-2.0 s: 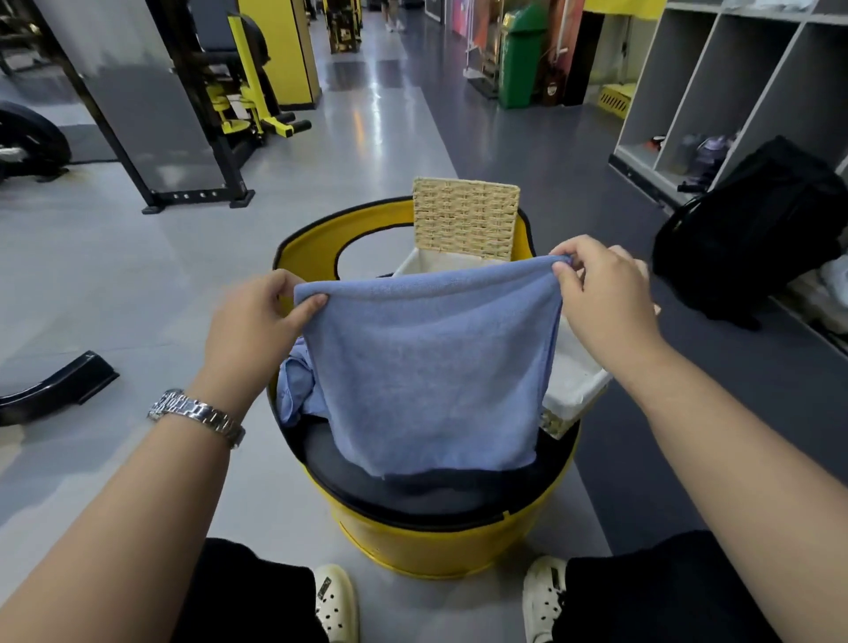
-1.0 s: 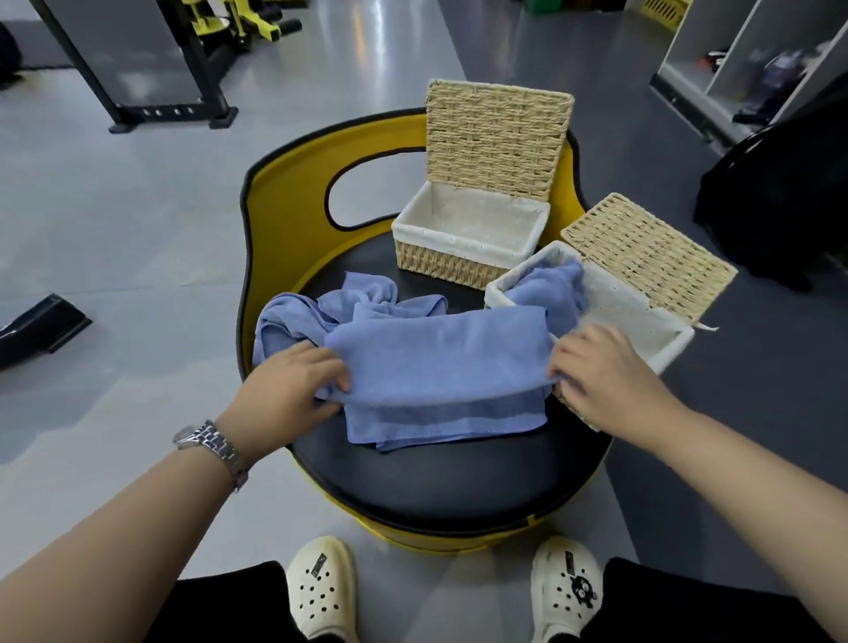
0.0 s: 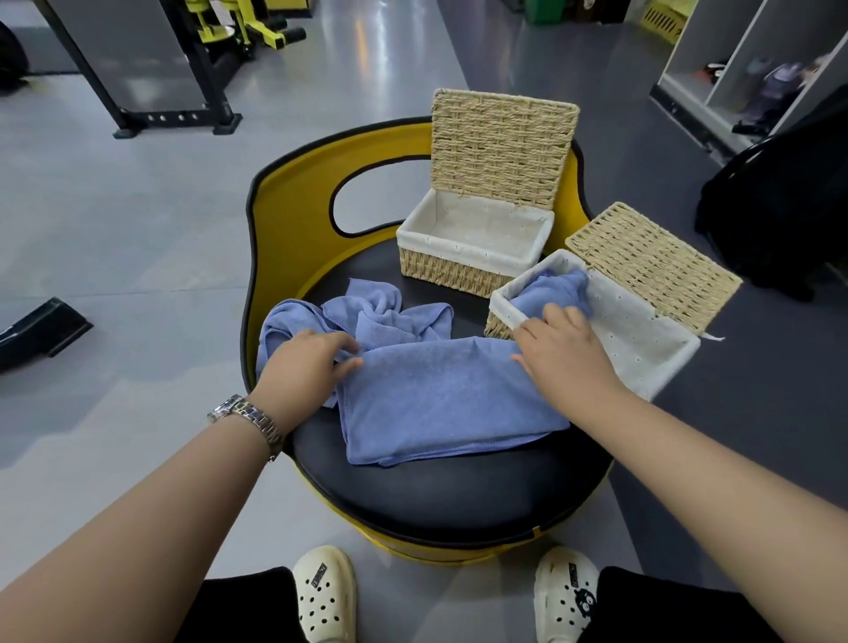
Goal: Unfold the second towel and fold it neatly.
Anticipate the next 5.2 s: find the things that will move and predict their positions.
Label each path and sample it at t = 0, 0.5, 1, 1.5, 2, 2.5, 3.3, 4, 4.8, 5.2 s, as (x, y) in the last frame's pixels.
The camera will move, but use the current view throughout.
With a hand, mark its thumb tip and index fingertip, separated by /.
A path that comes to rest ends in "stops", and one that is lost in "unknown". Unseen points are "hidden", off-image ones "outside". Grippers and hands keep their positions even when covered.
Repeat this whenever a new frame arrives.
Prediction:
blue towel: (448, 399) (446, 400) (449, 434) (442, 415) (435, 417) (438, 415) (454, 458) (459, 444) (455, 449) (458, 431)
left hand: (360, 357)/(359, 347) (346, 385)/(332, 385) (327, 385)/(304, 392) (352, 367)/(333, 359) (353, 405)/(332, 401) (358, 399)/(327, 414) (480, 428)/(476, 425) (421, 415)/(424, 395) (410, 448)/(425, 407) (417, 426)/(417, 394)
right hand: (531, 370)/(540, 356) (558, 349)/(572, 356) (580, 371)/(582, 377) (530, 363)/(543, 354) (520, 391)/(532, 386) (522, 370)/(538, 384) (454, 394)/(447, 418) (497, 411)/(514, 430) (483, 444)/(495, 411) (499, 425)/(498, 416)

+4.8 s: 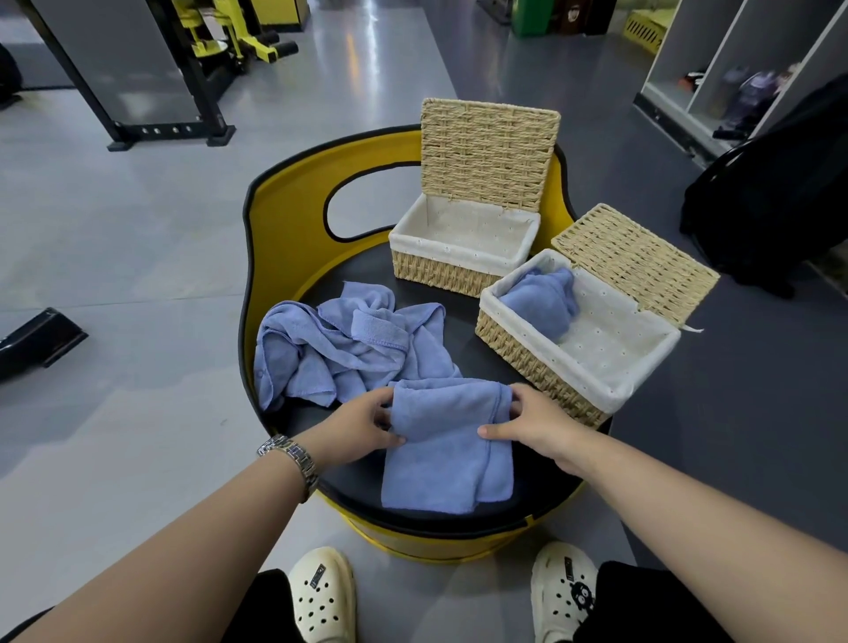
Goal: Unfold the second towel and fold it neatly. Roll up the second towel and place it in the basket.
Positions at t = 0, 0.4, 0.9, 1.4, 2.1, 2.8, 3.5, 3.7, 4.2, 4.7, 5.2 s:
blue towel: (449, 441) (451, 424) (448, 440) (448, 458) (452, 442) (522, 369) (606, 300) (590, 314) (587, 322) (585, 327) (587, 335)
left hand: (406, 441)/(419, 402) (411, 420)/(411, 388) (410, 413)/(392, 428) (418, 485)/(402, 437) (426, 457)/(403, 424) (482, 407)/(474, 360) (595, 336)/(566, 303) (585, 345)/(550, 317) (578, 327)/(557, 298) (565, 325)/(557, 307) (559, 327)/(550, 324)
right hand: (476, 436)/(487, 404) (490, 416)/(489, 407) (495, 424)/(484, 432) (486, 465)/(484, 433) (490, 449)/(487, 414) (577, 364)/(573, 343) (661, 281)/(631, 268) (642, 298)/(611, 290) (631, 310)/(597, 282) (634, 314)/(591, 300) (620, 314)/(592, 319)

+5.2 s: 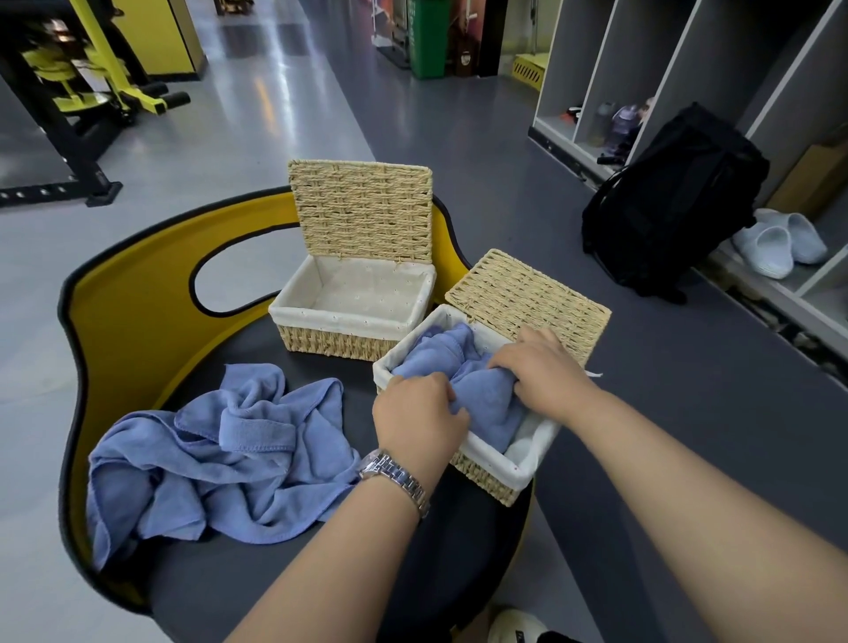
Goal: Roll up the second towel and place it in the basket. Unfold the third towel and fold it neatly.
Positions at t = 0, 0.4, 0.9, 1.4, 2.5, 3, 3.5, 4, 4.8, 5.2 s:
blue towel: (224, 453) (224, 453) (224, 453) (248, 454) (283, 466) (276, 456) (268, 409) (280, 440) (285, 442) (279, 446)
left hand: (456, 398)/(448, 394) (457, 393)/(449, 386) (277, 440)/(288, 435) (219, 449)/(229, 426) (266, 407)/(274, 450) (236, 389)/(245, 423) (173, 380)/(189, 416) (170, 423)/(171, 455) (206, 458)/(197, 417) (185, 460)/(175, 477)
right hand: (518, 371)/(492, 379) (524, 372)/(483, 369) (371, 433)/(368, 441) (329, 457)/(325, 466) (290, 440)/(293, 414) (333, 441)/(342, 399) (431, 292)/(417, 301) (366, 451)/(374, 456) (366, 461)/(373, 465) (356, 443)/(357, 440)

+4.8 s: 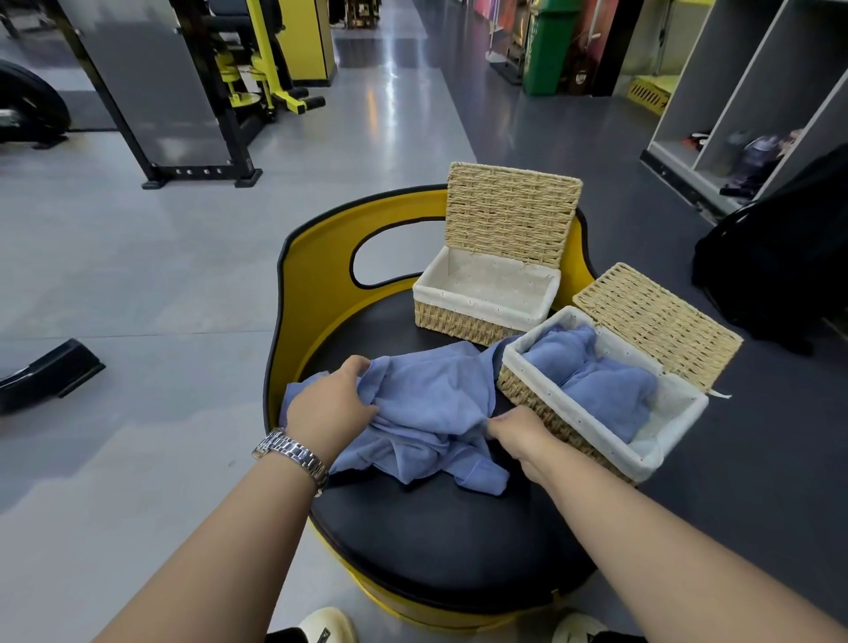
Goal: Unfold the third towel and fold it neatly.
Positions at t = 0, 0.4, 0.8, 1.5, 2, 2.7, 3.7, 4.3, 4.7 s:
blue towel: (427, 396) (424, 398) (435, 370) (434, 379) (453, 367) (457, 402) (441, 476) (438, 453) (434, 451)
left hand: (372, 394)/(366, 361) (356, 392)/(350, 402) (347, 331)/(343, 318) (355, 339)/(357, 308) (350, 340)/(356, 324) (350, 334)/(350, 334) (332, 359)/(343, 364) (459, 529)/(449, 502) (448, 561)/(451, 543)
right hand: (487, 429)/(499, 432) (485, 411)/(488, 408) (558, 311)/(561, 301) (550, 334)/(539, 318) (577, 318)/(569, 285) (606, 319)/(627, 314) (565, 379)/(541, 364) (524, 474)/(516, 475) (501, 531)/(488, 515)

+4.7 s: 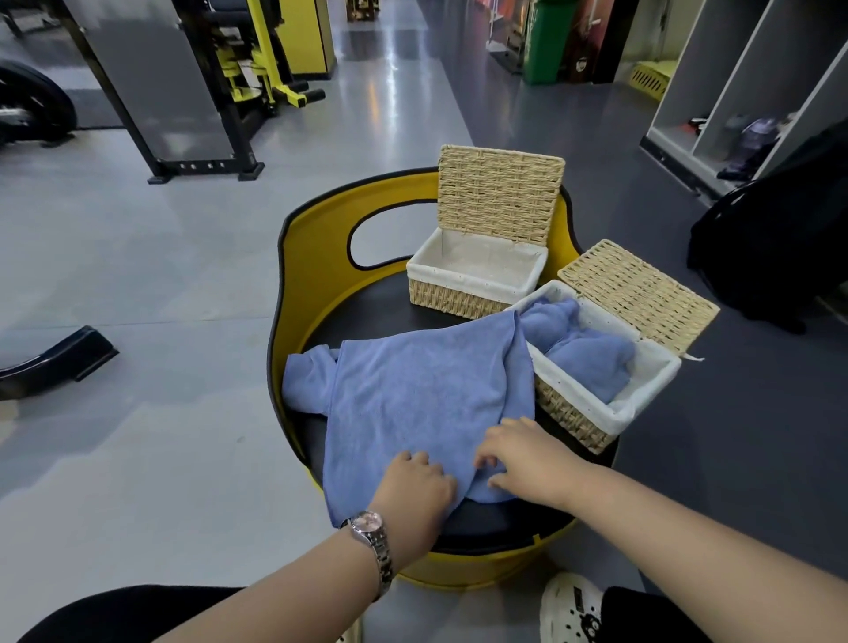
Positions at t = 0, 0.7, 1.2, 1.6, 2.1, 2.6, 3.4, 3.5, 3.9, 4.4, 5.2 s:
blue towel: (424, 408) (454, 418) (450, 419) (454, 414) (451, 416) (446, 417) (445, 406) (444, 402) (441, 358) (462, 311) (440, 279)
left hand: (436, 506)/(440, 491) (443, 425)/(449, 397) (413, 420)/(430, 403) (393, 412)/(402, 410) (385, 501)/(392, 498) (369, 496)/(362, 477) (400, 467)/(390, 478) (400, 459)/(388, 465) (349, 351)/(343, 337) (284, 219)/(293, 217) (280, 229)/(282, 230)
right hand: (485, 479)/(474, 466) (481, 380)/(484, 372) (498, 396)/(486, 395) (570, 345)/(562, 350) (573, 485)/(563, 487) (570, 478)/(568, 474) (560, 403)/(564, 406) (562, 400)/(559, 401) (577, 329)/(574, 328) (661, 184)/(649, 183) (605, 214)/(594, 218)

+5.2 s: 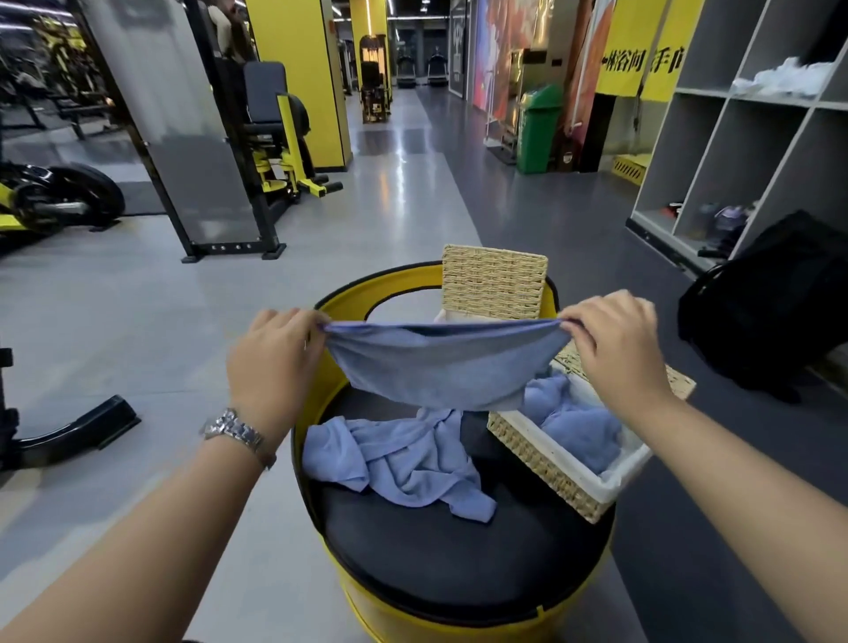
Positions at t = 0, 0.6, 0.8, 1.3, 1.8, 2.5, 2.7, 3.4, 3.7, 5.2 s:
blue towel: (444, 365) (434, 464) (435, 488) (448, 533) (447, 521) (448, 516) (451, 509) (447, 495) (447, 505) (449, 548)
left hand: (319, 329)/(321, 329) (323, 508)/(324, 502) (320, 568)/(319, 550) (346, 595)/(358, 561) (377, 425)/(379, 417) (369, 426)/(369, 424) (358, 418)/(359, 420) (358, 404)/(367, 403) (351, 424)/(359, 424) (335, 570)/(350, 569)
right hand: (570, 317)/(563, 319) (557, 500)/(553, 504) (558, 539)/(555, 545) (540, 599)/(536, 576) (534, 469)/(525, 463) (523, 417)/(517, 423) (546, 416)/(522, 418) (535, 410)/(529, 410) (536, 429)/(533, 424) (555, 619)/(561, 613)

